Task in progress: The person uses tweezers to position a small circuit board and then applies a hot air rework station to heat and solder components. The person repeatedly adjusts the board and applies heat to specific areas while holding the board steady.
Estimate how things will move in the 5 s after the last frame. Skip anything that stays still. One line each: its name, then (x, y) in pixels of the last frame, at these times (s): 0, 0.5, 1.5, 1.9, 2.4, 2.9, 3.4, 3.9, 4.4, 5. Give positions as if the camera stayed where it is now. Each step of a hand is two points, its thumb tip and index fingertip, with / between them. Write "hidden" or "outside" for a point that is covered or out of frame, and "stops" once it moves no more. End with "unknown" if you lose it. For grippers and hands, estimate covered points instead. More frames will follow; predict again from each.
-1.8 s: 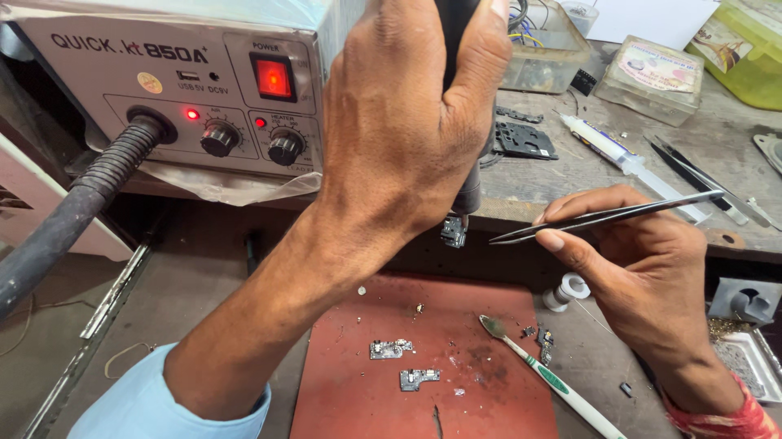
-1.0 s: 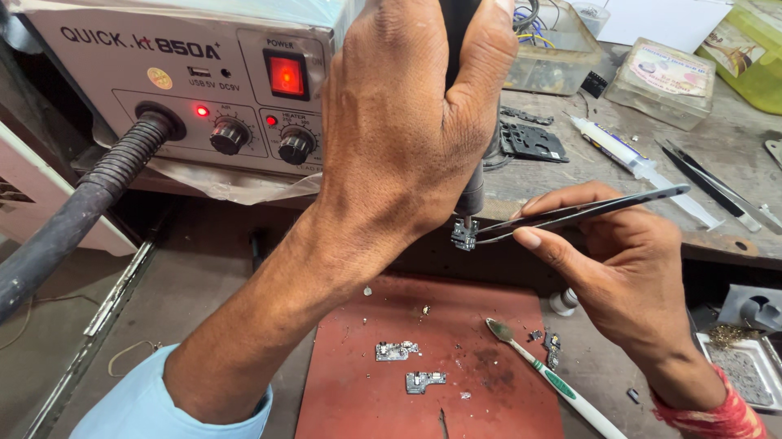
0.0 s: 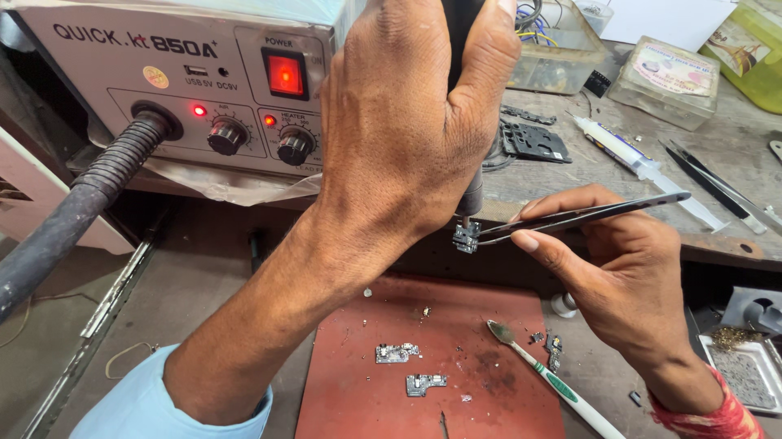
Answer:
black hot air gun handpiece: (459, 37) (466, 38) (474, 40) (474, 41) (470, 47) (447, 67) (411, 97) (413, 99) (412, 103) (413, 107)
long metal tweezers: (584, 215) (589, 216) (589, 223) (592, 224) (609, 228) (617, 265) (562, 305) (558, 314) (558, 321) (558, 323)
left hand: (505, 13)/(461, 6) (519, 7)/(467, 6) (527, 19)/(471, 14) (525, 22)/(472, 12) (521, 19)/(473, 15) (480, 67)/(460, 60) (453, 82)/(427, 88) (462, 72)/(436, 94) (457, 80)/(436, 83) (453, 95)/(430, 88)
right hand: (525, 240)/(527, 217) (531, 238)/(535, 217) (531, 242)/(536, 222) (535, 244)/(537, 222) (547, 244)/(555, 221) (559, 285)/(562, 266) (530, 317)/(525, 311) (525, 326)/(527, 314) (519, 330)/(529, 317) (520, 333)/(528, 316)

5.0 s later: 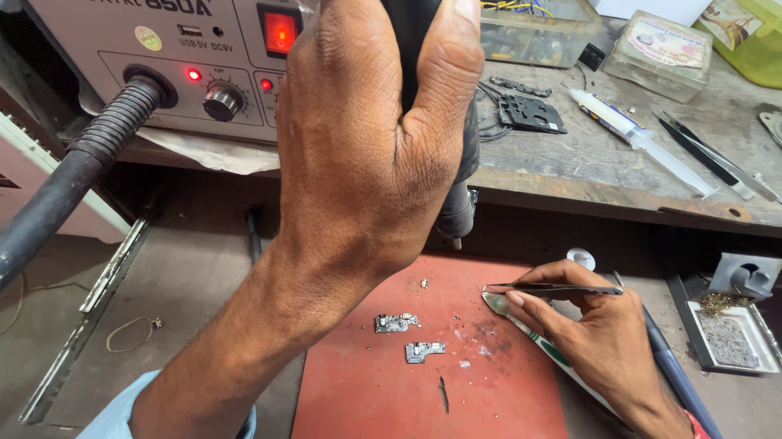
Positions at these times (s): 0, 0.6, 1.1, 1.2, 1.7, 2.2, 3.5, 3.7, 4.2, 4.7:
black hot air gun handpiece: (409, 49) (415, 49) (427, 36) (430, 31) outside outside outside outside outside outside
long metal tweezers: (553, 289) (558, 290) (619, 268) (626, 258) (605, 177) (588, 165) (586, 174) stops
left hand: (450, 32)/(427, 30) (449, 37)/(431, 34) (468, 17)/(435, 8) (468, 16)/(441, 2) outside outside outside outside outside outside
right hand: (517, 300)/(525, 284) (519, 302)/(522, 288) (554, 276)/(561, 241) (555, 266)/(562, 230) (545, 205)/(544, 182) (534, 197)/(531, 174) (530, 207)/(527, 180) stops

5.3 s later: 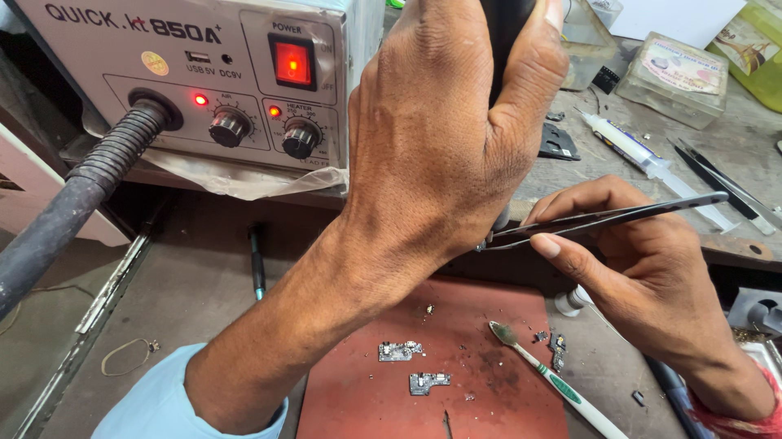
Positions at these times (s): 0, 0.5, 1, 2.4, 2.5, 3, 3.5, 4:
right hand: (546, 248)/(544, 220) (550, 247)/(551, 220) (558, 237)/(559, 216) (539, 234)/(540, 215) (540, 237)/(538, 217) (546, 235)/(544, 215) (537, 235)/(538, 213) (542, 239)/(539, 217)

